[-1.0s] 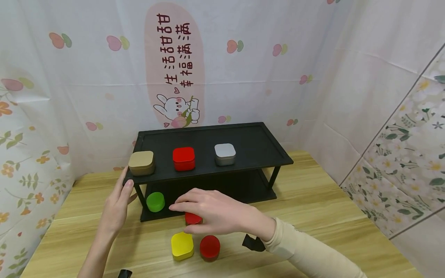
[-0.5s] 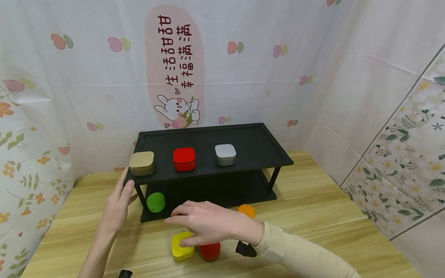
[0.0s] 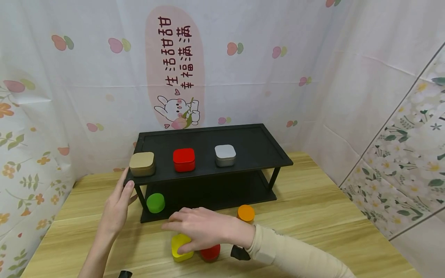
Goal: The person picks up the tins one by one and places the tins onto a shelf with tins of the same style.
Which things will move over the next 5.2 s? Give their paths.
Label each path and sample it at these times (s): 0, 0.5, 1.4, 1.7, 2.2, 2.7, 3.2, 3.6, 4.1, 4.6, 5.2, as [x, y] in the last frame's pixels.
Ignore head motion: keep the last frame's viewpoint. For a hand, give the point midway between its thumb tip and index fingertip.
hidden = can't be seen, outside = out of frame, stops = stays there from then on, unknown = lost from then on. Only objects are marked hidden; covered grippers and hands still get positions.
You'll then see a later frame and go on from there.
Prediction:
yellow square tin: [182, 247] [182, 247] [181, 248] [181, 249] [176, 240] [181, 229] [199, 216] [213, 207] [229, 198] [247, 192] [262, 183]
right hand: [171, 243] [169, 249] [177, 255] [178, 254] [173, 244] [176, 233] [194, 220] [207, 212] [224, 203] [242, 194] [257, 184]

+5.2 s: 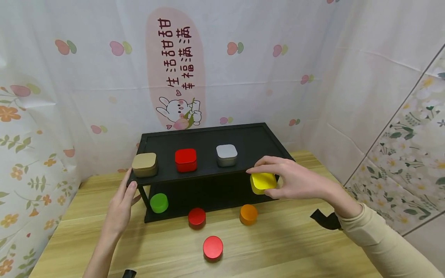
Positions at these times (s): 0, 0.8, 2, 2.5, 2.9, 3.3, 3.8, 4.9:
yellow square tin: [264, 182] [272, 163] [268, 153] [266, 152] stops
right hand: [258, 183] [269, 163] [266, 151] [264, 150] stops

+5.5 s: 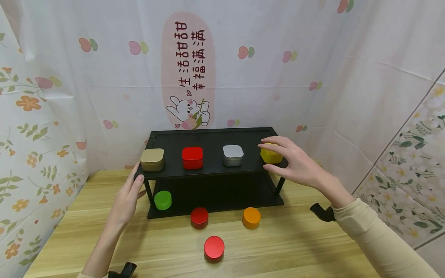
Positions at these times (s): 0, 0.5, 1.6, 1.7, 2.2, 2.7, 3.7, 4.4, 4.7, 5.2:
red round tin: [200, 217] [200, 217] [200, 217] [200, 217] [200, 217] [200, 217] [199, 217] [197, 209] [196, 205] [195, 200]
right hand: [265, 159] [250, 172] [209, 204] [207, 204] [199, 205] [196, 210] [197, 218] [195, 210] [193, 206] [193, 201]

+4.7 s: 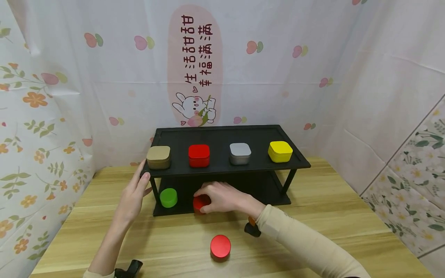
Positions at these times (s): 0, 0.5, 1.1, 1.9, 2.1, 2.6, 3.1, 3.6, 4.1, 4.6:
red round tin: [202, 204] [201, 199] [200, 196] stops
right hand: [199, 205] [199, 199] [199, 196] [197, 194] [198, 193] [207, 191] [217, 193] [226, 196] [237, 200] [243, 203]

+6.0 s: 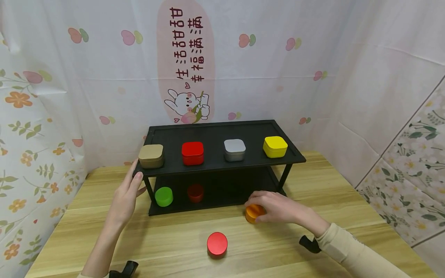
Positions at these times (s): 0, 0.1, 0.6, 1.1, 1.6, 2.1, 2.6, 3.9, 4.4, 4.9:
orange round tin: [254, 213] [255, 213] [253, 213] [249, 207] [243, 201] [239, 196] [235, 190] stops
right hand: [253, 216] [253, 216] [253, 215] [248, 209] [241, 203] [236, 197] [232, 191] stops

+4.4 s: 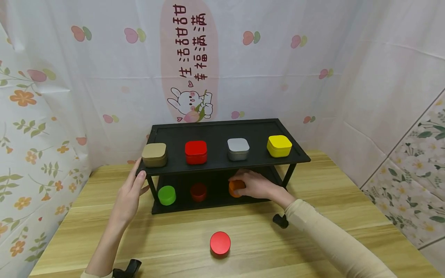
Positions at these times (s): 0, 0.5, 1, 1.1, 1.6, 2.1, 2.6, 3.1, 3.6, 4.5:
right hand: [234, 188] [234, 188] [235, 187] [235, 187] [236, 192] [233, 197] [230, 204] [219, 216] [212, 233] [214, 250]

